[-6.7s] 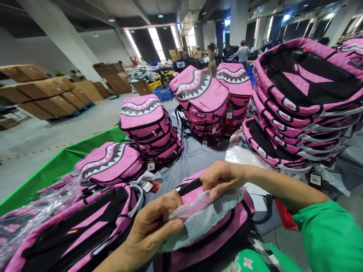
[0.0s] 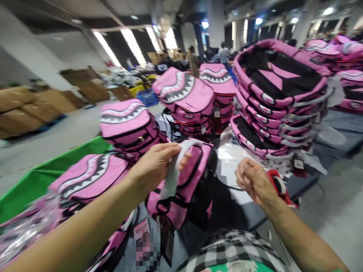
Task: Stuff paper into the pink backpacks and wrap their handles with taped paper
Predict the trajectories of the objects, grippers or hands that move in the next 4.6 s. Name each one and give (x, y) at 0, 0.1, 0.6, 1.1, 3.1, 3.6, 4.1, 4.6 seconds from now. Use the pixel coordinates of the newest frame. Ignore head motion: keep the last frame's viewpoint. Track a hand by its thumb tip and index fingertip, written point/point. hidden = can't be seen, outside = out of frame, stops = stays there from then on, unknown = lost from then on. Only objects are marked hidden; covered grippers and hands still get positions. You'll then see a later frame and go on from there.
pink shark backpack: (187, 189) (183, 191) (178, 197) (178, 200) (168, 159) (165, 164) stops
white tissue paper sheet: (175, 166) (173, 169) (174, 173) (177, 174) (143, 141) stops
left hand: (182, 147)/(182, 155) (181, 141)/(187, 154) (191, 148)/(189, 156) (196, 154)/(199, 155) (151, 138)/(148, 136) (162, 155)/(134, 144) (225, 210)/(227, 209) (229, 202)/(224, 185)
right hand: (239, 165)/(241, 175) (219, 150)/(225, 161) (182, 152)/(194, 159) (179, 162)/(188, 163) (239, 194)/(240, 194) (238, 191)/(239, 194) (236, 189)/(237, 190) (231, 183)/(234, 186)

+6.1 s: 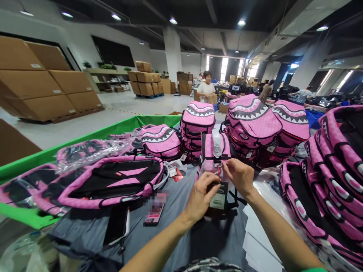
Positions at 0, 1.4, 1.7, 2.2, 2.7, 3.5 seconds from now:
white tissue paper sheet: (220, 175) (218, 164) (214, 163) (215, 165) (216, 163) (215, 168)
left hand: (220, 182)/(221, 181) (209, 153)/(208, 162) (214, 156)/(208, 160) (209, 161)/(209, 161) (213, 164)/(216, 164) (217, 156)/(218, 164)
right hand: (223, 164)/(223, 167) (216, 154)/(225, 159) (215, 158)/(213, 161) (221, 160)/(213, 159) (215, 161)/(209, 159) (220, 159)/(217, 164)

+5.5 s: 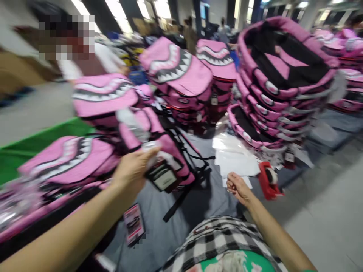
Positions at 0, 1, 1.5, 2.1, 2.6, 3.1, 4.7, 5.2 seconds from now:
pink shark backpack: (159, 147) (159, 147) (159, 147) (159, 147) (163, 151) (184, 173) (182, 167) (172, 170)
white tissue paper sheet: (154, 150) (144, 153) (154, 157) (146, 161) (146, 161) hidden hidden hidden
right hand: (227, 174)/(230, 181) (157, 144)/(159, 139) (147, 156)/(148, 156) (198, 163)/(196, 173) (179, 188)/(179, 188) (221, 153)/(221, 150) (147, 165)/(144, 167) (140, 151)/(138, 153)

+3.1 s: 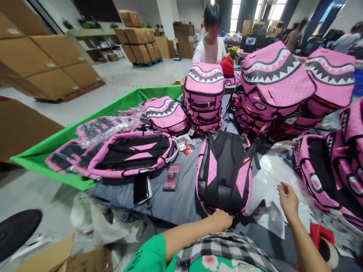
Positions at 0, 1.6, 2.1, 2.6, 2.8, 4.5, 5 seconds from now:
pink shark backpack: (225, 172) (225, 165) (221, 163) (224, 169) (224, 170) (230, 164) (226, 168)
right hand: (275, 182)/(273, 178) (202, 145)/(199, 146) (205, 133)/(202, 133) (224, 181)/(220, 181) (248, 169)/(248, 169) (248, 141)/(255, 142) (233, 135)/(238, 134)

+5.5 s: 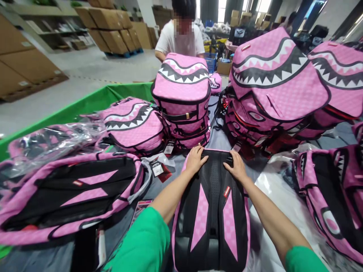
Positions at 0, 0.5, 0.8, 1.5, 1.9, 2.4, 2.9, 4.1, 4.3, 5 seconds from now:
pink shark backpack: (212, 210) (210, 216) (213, 206) (221, 195) (220, 193) (220, 193) (222, 186) (215, 202) (215, 195) (222, 190)
left hand: (206, 155)/(204, 148) (202, 169)/(202, 168) (206, 159)/(206, 158) (210, 165)/(209, 157) (228, 236)/(220, 225) (215, 214)/(218, 210) (213, 209)/(214, 194) (213, 184)/(207, 167) (212, 184)/(207, 167) (209, 180)/(206, 168)
right hand: (224, 162)/(227, 150) (225, 174)/(222, 169) (221, 162)/(221, 160) (217, 200)/(218, 183) (219, 188)/(220, 175) (207, 252)/(203, 253) (209, 245)/(205, 249) (202, 153)/(199, 148) (194, 153)/(191, 148) (224, 149)/(218, 149)

